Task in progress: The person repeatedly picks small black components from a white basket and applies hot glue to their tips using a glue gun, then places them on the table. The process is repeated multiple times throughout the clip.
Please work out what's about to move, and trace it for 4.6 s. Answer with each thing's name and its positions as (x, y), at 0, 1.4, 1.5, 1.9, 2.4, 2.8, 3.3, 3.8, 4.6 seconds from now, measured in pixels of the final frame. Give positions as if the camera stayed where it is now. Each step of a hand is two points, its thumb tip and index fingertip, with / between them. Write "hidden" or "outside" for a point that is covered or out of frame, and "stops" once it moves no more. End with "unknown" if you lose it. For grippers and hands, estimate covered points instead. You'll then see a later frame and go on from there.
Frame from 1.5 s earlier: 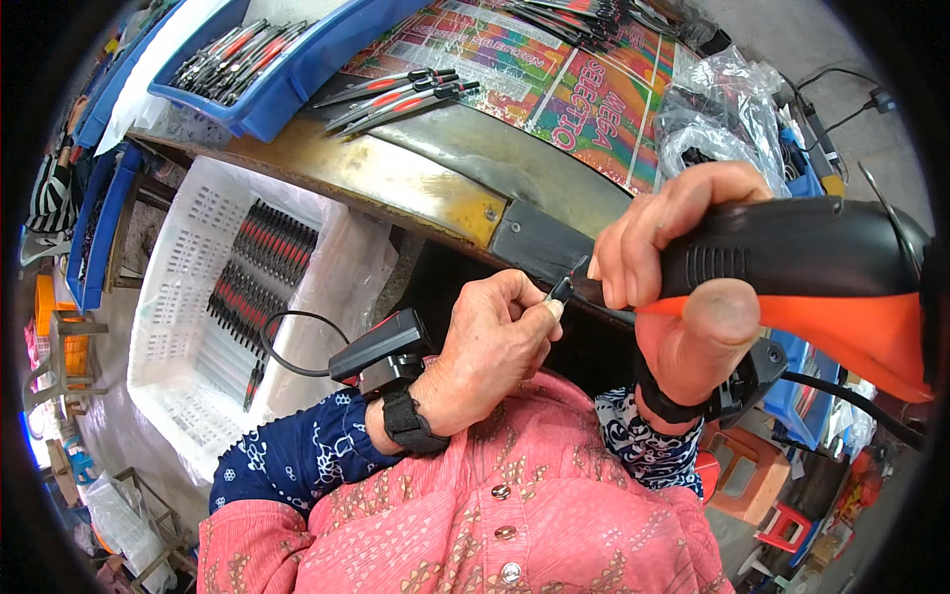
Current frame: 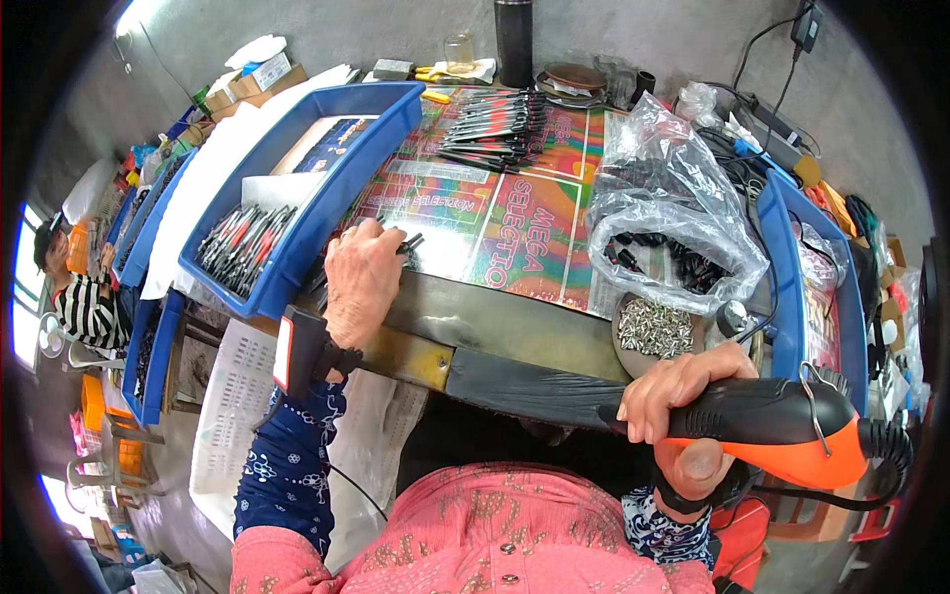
black and orange electric screwdriver: (757, 423) (767, 395) (769, 401) (764, 423) (761, 443) (749, 442) (680, 474) (636, 449) (619, 450)
grey and red drawing compass: (398, 249) hidden hidden hidden (380, 272) stops
grey and red drawing compass: hidden (489, 184) (493, 189) (496, 217) (509, 254) (501, 324) (502, 421) (514, 416) (516, 414)
left hand: (397, 252)/(401, 240) (486, 190)/(487, 177) (487, 192)/(489, 180) (488, 219)/(494, 210) (497, 257)/(499, 246) (505, 341)/(503, 326) (501, 428)/(508, 427) (516, 421)/(519, 423) (519, 421)/(522, 427)
right hand: (649, 484)/(689, 380) (668, 450)/(695, 367) (664, 456)/(695, 373) (641, 475)/(684, 387) (626, 490)/(677, 396) (639, 504)/(687, 390) (657, 568)/(634, 409) (636, 555)/(582, 391) (627, 562)/(573, 403)

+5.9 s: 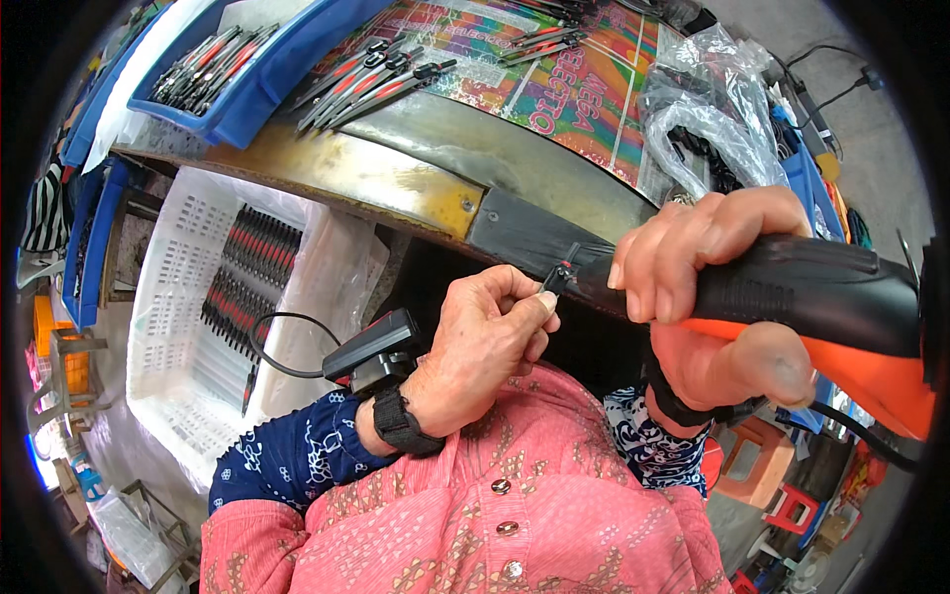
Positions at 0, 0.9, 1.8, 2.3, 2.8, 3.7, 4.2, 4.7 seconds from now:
black and orange electric screwdriver: (794, 304) (786, 287) (787, 251) (831, 342) (849, 357) (839, 330) (834, 322) (843, 337)
grey and red drawing compass: (551, 287) (541, 279) (543, 278) (528, 303) (436, 86) hidden hidden hidden
grey and red drawing compass: (540, 53) (540, 53) (540, 53) (540, 53) (540, 53) (566, 42) (566, 61) (584, 72)
left hand: (554, 296)/(550, 308) (553, 296)/(550, 308) (551, 292)/(546, 311) (531, 301)/(524, 274) (423, 108)/(417, 83) (564, 48)/(566, 35) (559, 64)/(561, 50) (582, 81)/(579, 64)
right hand: (799, 416)/(699, 211) (809, 385)/(698, 204) (749, 290)/(675, 180) (837, 464)/(776, 257) (842, 422)/(785, 278) (774, 357)/(788, 274) (762, 341)/(784, 269) (790, 361)/(794, 278)

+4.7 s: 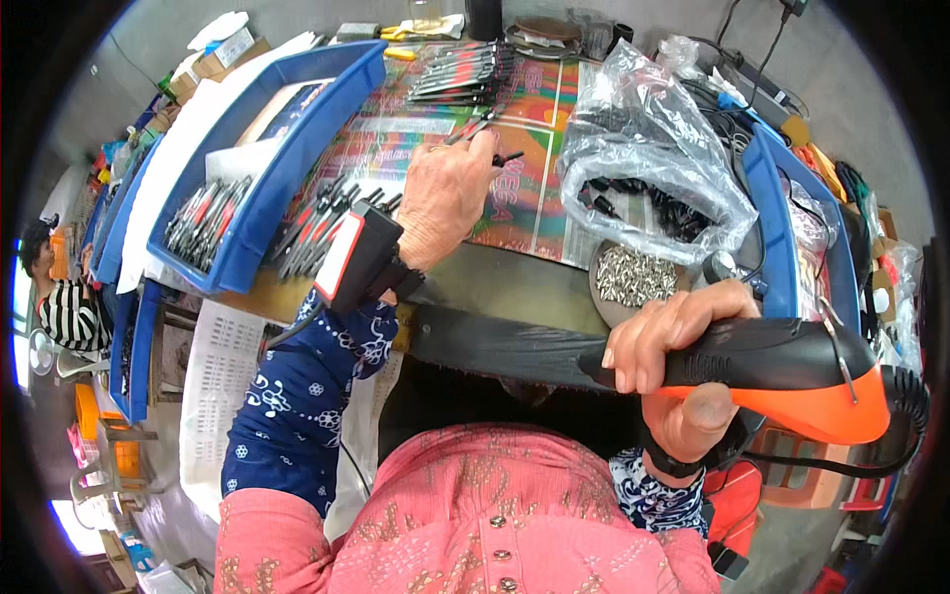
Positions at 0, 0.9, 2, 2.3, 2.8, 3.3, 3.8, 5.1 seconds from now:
black and orange electric screwdriver: (764, 368) (648, 449) (587, 428) (549, 422) (541, 409) (543, 417) (516, 412) (503, 369)
grey and red drawing compass: (491, 162) (475, 385) (486, 376) stops
left hand: (493, 170)/(484, 156) (477, 391)/(483, 378) (491, 381)/(496, 388) (492, 384)/(493, 391) (491, 383)/(495, 391) (493, 379)/(496, 387) (495, 378)/(497, 386) (488, 380)/(490, 391)
right hand: (663, 425)/(692, 317) (621, 541)/(592, 348) (578, 546)/(537, 360) (480, 495)/(513, 337) (466, 466)/(512, 319) (481, 507)/(507, 312) (474, 524)/(499, 322) (414, 421)/(482, 298)

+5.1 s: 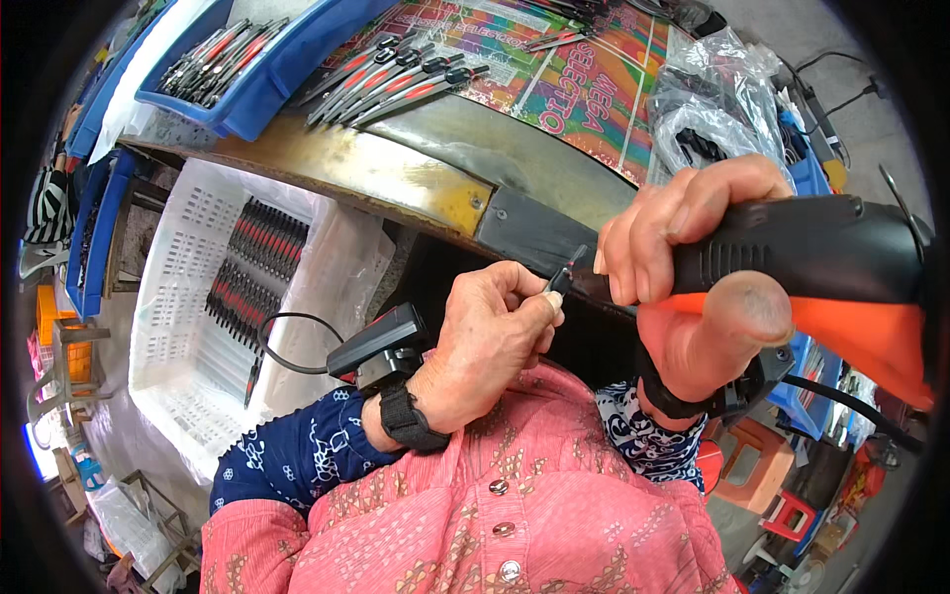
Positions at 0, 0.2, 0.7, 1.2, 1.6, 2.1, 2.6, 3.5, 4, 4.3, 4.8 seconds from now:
black and orange electric screwdriver: (794, 270) (799, 290) (844, 374) (840, 358) (831, 347) (835, 349) (839, 350) (841, 385) (828, 356) (821, 344) (818, 345)
grey and red drawing compass: (555, 287) (556, 284) (440, 155) (399, 59) (405, 48) hidden hidden hidden hidden hidden hidden
grey and red drawing compass: (557, 42) (557, 42) (557, 42) (557, 42) (557, 42) (639, 17) (656, 22) (578, 286) (563, 289) stops
left hand: (557, 292)/(553, 305) (556, 295)/(552, 307) (454, 170)/(444, 137) (398, 70)/(392, 51) (419, 51)/(416, 32) (570, 42)/(559, 25) (576, 38)/(566, 27) (563, 291)/(559, 294) (556, 295)/(554, 305) stops
right hand: (770, 305)/(684, 190) (741, 337)/(680, 197) (837, 445)/(786, 282) (778, 384)/(783, 281) (775, 367)/(780, 278) (766, 378)/(785, 292) (794, 369)/(783, 292) (828, 470)/(792, 293) (821, 441)/(762, 262) (821, 434)/(751, 255) (807, 444)/(741, 260)

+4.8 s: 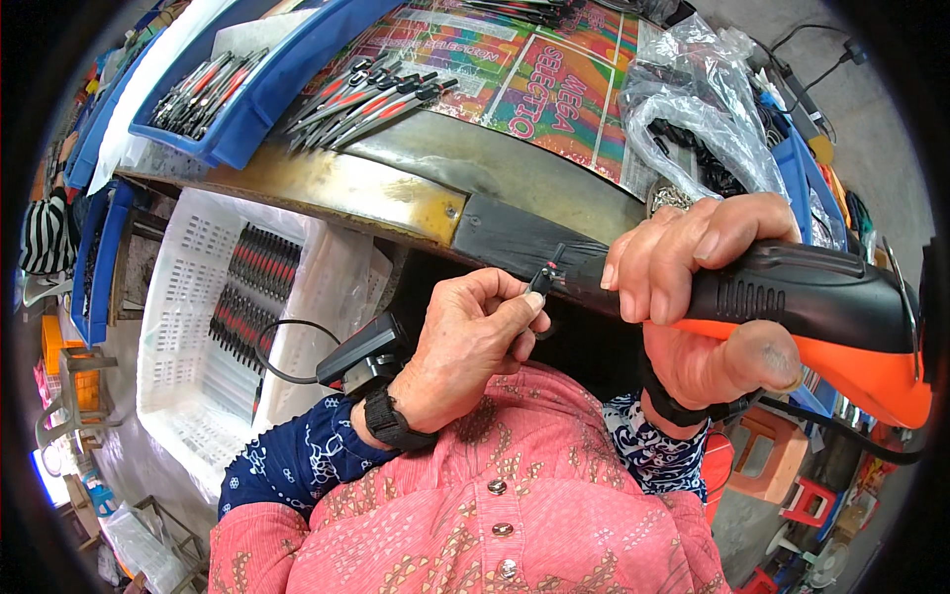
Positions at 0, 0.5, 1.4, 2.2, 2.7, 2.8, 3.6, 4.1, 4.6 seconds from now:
black and orange electric screwdriver: (794, 309) (780, 298) (777, 282) (758, 280) (754, 238) (749, 240) (747, 230) (789, 323) (796, 318)
grey and red drawing compass: (537, 287) (538, 286) (539, 286) (537, 287) (537, 287) (537, 287) (534, 285) (528, 293) (354, 76)
left hand: (541, 296)/(538, 309) (540, 296)/(538, 309) (541, 295)/(539, 312) (541, 299)/(539, 311) (541, 294)/(535, 311) (540, 296)/(533, 311) (538, 292)/(532, 310) (534, 300)/(530, 306) (411, 119)/(353, 87)
right hand: (792, 418)/(702, 233) (746, 405)/(677, 232) (751, 351)/(658, 201) (766, 388)/(654, 185) (696, 294)/(651, 182) (686, 299)/(646, 184) (677, 286)/(637, 181) (796, 388)/(704, 223) (769, 353)/(723, 250)

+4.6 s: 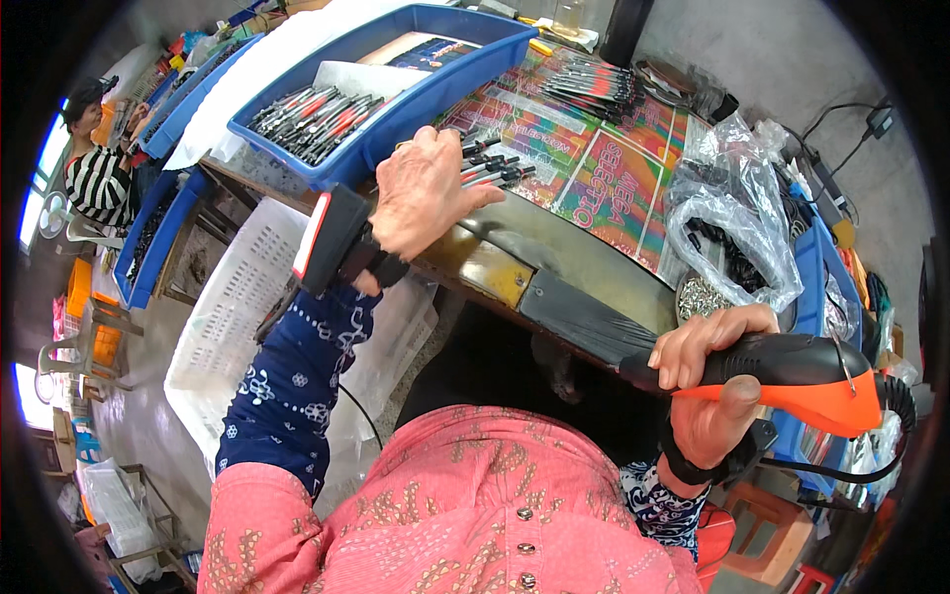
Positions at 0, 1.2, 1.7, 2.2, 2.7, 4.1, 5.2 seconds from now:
black and orange electric screwdriver: (772, 374) (721, 341) (701, 327) (698, 337) (683, 318) (636, 303) (644, 317)
bunch of grey and red compasses: (482, 168) (530, 149) (504, 177) (400, 238) (249, 347) (259, 361) (255, 357)
left hand: (494, 194)/(449, 155) (521, 178)/(508, 164) (519, 184)/(512, 181) (396, 247)/(388, 224) (255, 356)/(251, 347) (249, 365)/(246, 350) (261, 374)/(256, 375)
right hand: (745, 395)/(724, 327) (740, 330)/(707, 301) (695, 318)/(679, 286) (707, 332)/(679, 294) (704, 299)/(680, 286) (656, 248)/(660, 255) (676, 266)/(671, 259)

